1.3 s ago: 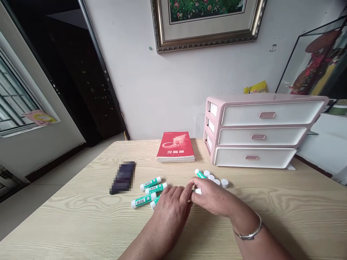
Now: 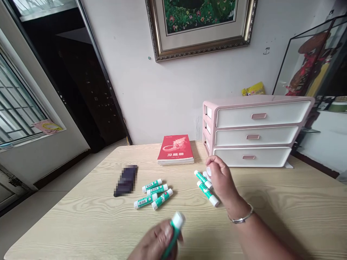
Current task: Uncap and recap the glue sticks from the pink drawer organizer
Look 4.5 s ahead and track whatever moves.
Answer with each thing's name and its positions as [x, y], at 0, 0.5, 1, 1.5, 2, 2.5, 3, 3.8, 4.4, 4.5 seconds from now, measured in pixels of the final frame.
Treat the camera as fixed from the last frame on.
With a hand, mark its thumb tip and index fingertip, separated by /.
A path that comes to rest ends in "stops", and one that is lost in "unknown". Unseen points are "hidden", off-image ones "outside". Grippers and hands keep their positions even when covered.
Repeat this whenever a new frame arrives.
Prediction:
green glue stick: [173, 233] [143, 176] [143, 181] [142, 183] [141, 185] [139, 187] stops
green glue stick: [208, 194] [208, 194] [208, 194] [208, 194] [208, 194] [192, 188] [166, 196] hidden [152, 207] [146, 194]
white glue stick cap: [209, 171] [197, 173] [198, 174] [206, 175] [213, 175] [220, 176] stops
white glue stick cap: [215, 201] [215, 201] [215, 201] [215, 201] [215, 201] hidden hidden [182, 214] [193, 185] [191, 185]
left hand: [171, 216]/[177, 236] [145, 177]/[144, 177] [143, 182]/[142, 181] [145, 181]/[141, 181] [154, 190]/[153, 181] [176, 205]/[182, 196] [188, 204]/[187, 192] [178, 210]/[184, 229] [159, 202]/[161, 212] [155, 191]/[154, 194]
right hand: [207, 167]/[204, 169] [199, 168]/[195, 169] [199, 165]/[195, 168] [227, 172]/[223, 171] [208, 177]/[211, 182] [202, 199]/[205, 203] [181, 187]/[183, 193] [177, 199]/[174, 206] [197, 174]/[191, 176] [194, 176]/[188, 177]

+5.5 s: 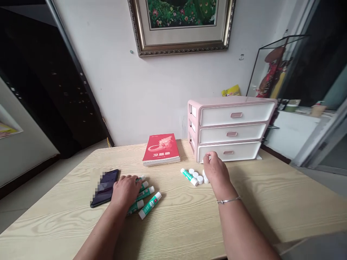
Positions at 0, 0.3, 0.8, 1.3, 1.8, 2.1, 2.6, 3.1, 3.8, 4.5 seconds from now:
green glue stick: [189, 177] [189, 177] [189, 177] [188, 175] [187, 173] [186, 172] [183, 174] [162, 186] [165, 202] [163, 201]
white glue stick cap: [195, 182] [195, 182] [195, 182] hidden hidden hidden hidden hidden hidden [155, 208]
left hand: [140, 180]/[138, 181] [137, 181]/[139, 179] [140, 183]/[139, 176] [160, 212]/[158, 181] [153, 204]/[154, 182] [152, 203]/[154, 182] [152, 201]/[150, 180] [165, 193]/[165, 184] [174, 205]/[172, 210] [164, 208]/[163, 192]
right hand: [207, 156]/[206, 157] [210, 163]/[210, 161] [199, 165]/[199, 166] [178, 178]/[179, 172] [184, 179]/[183, 173] [187, 176]/[186, 173] [184, 173]/[183, 170] [165, 181]/[165, 174] [170, 188]/[164, 190] [170, 184]/[165, 184]

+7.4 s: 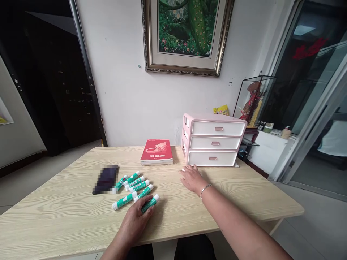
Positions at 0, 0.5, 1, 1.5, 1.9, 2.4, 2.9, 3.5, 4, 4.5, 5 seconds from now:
green glue stick: [132, 178] [132, 178] [132, 178] [134, 176] [144, 177] [146, 178] [139, 176] hidden hidden hidden hidden
green glue stick: [150, 204] [150, 205] [156, 202] [156, 198] [158, 196] [159, 195] stops
green glue stick: [139, 186] [139, 186] [139, 186] [141, 187] [149, 186] [151, 184] [149, 184] stops
green glue stick: [125, 201] [125, 201] [125, 201] [131, 200] [136, 200] [142, 200] [135, 197] stops
green glue stick: [143, 193] [143, 193] [143, 193] [143, 193] [151, 197] stops
left hand: [154, 205]/[154, 197] [154, 206]/[154, 197] [154, 208]/[160, 199] [141, 186]/[137, 174] [153, 193]/[151, 179] [150, 187]/[149, 175] [129, 150]/[144, 165] [124, 135]/[131, 161] [120, 138]/[130, 161] [125, 141]/[129, 167] [129, 142]/[129, 167]
right hand: [182, 178]/[180, 174] [189, 179]/[187, 172] [164, 204]/[154, 198] [166, 195]/[156, 194] [166, 193]/[156, 190] [170, 194]/[160, 185] [170, 149]/[164, 162] [176, 136]/[171, 156] [178, 136]/[170, 156] [173, 139]/[170, 159] [170, 139]/[170, 159]

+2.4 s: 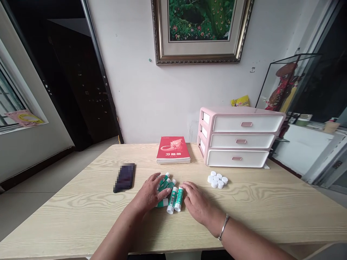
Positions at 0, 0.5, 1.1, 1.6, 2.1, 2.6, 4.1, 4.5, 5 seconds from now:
left hand: [169, 189]/[166, 176] [148, 152]/[164, 169] [142, 136]/[151, 166] [137, 139]/[150, 165] [144, 142]/[149, 172] [148, 143]/[150, 172] [137, 138]/[149, 164] [140, 138]/[150, 163] [141, 138]/[149, 163]
right hand: [190, 198]/[179, 187] [193, 151]/[187, 166] [199, 135]/[195, 160] [201, 136]/[193, 159] [195, 139]/[194, 163] [192, 138]/[194, 164] [200, 132]/[194, 157] [193, 131]/[191, 154] [201, 134]/[197, 158]

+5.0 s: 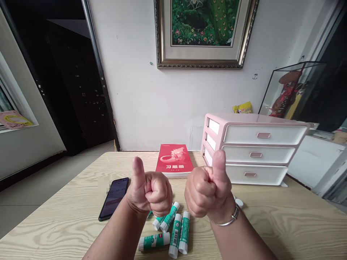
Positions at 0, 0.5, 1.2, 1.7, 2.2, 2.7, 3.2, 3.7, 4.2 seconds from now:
green glue stick: [150, 214] [150, 214] [150, 214] [150, 214] [150, 214] [156, 203] [154, 203] [154, 204] [155, 198]
left hand: [136, 156]/[146, 193] [136, 156]/[146, 193] [134, 154]/[145, 191] [138, 154]/[146, 189] [174, 176]/[165, 186] [151, 202]/[151, 203] [152, 205]/[150, 207] [155, 206]/[150, 208] [159, 195]/[154, 201]
right hand: [216, 151]/[213, 187] [213, 154]/[211, 188] [213, 151]/[210, 183] [209, 150]/[206, 182] [191, 169]/[195, 178] [234, 186]/[232, 187] [229, 195]/[226, 200] [220, 203]/[216, 197] [218, 201]/[214, 196]

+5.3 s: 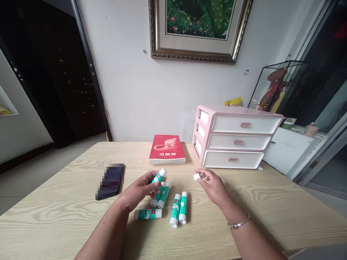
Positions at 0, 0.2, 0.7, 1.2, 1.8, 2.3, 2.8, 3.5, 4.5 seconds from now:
white glue stick cap: [197, 176] [183, 173] [173, 173] [172, 176] [170, 179] [168, 177] [168, 175] [157, 173] [161, 175]
left hand: [162, 182]/[163, 178] [163, 185]/[166, 180] [166, 184]/[167, 183] [168, 187]/[170, 184] [169, 187]/[172, 185] [167, 185]/[171, 181] [168, 183]/[171, 177] [152, 180]/[154, 174] [163, 189]/[158, 190]
right hand: [198, 178]/[193, 171] [183, 174]/[180, 165] [175, 174]/[174, 166] [176, 177]/[174, 171] [174, 181]/[170, 173] [174, 183]/[169, 169] [174, 183]/[169, 167] [188, 170]/[183, 166] [209, 175]/[208, 173]

